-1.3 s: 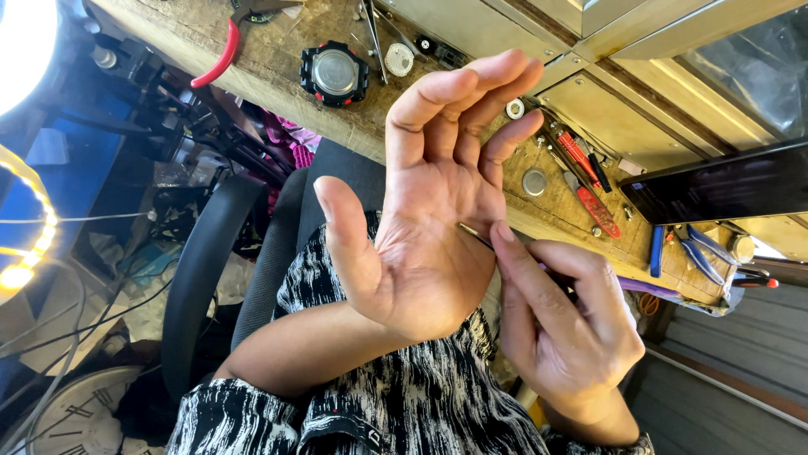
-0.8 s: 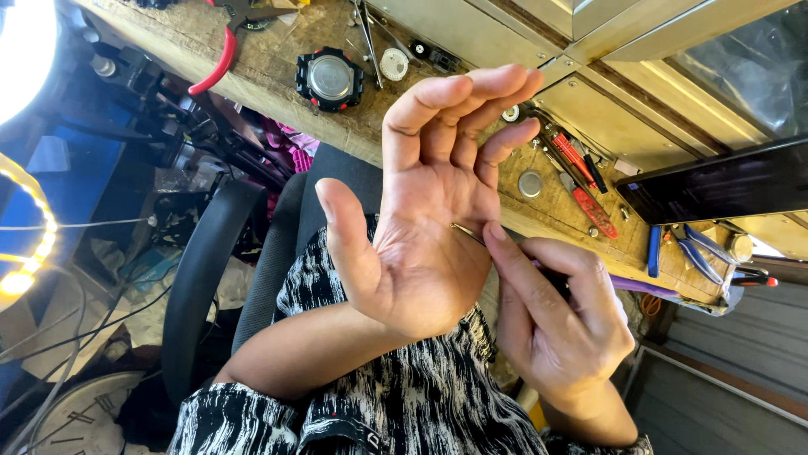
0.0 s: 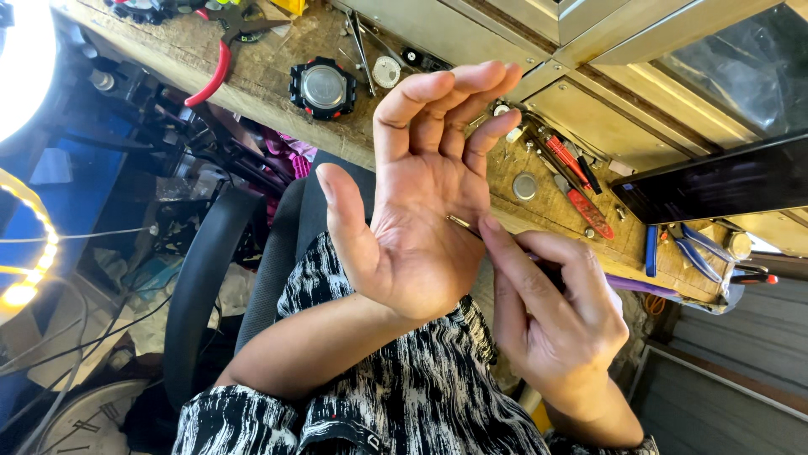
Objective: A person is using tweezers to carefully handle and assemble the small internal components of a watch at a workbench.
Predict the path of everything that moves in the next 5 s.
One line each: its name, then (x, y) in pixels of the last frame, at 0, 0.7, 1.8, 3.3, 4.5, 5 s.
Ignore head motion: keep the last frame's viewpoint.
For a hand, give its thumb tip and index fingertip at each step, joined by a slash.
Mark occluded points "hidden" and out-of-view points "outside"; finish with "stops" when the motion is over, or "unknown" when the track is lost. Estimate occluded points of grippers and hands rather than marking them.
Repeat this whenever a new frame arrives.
metal tweezers: (471, 229) (476, 240) (462, 239) (492, 214) (468, 230) (465, 226)
left hand: (325, 177)/(445, 90) (324, 204)/(438, 105) (328, 247)/(421, 132) (424, 102)/(569, 139) (339, 182)/(489, 115) (341, 180)/(486, 117)
right hand: (513, 245)/(489, 224) (507, 257)/(493, 232) (497, 263)/(476, 232) (537, 229)/(506, 206) (496, 256)/(485, 228) (504, 253)/(480, 226)

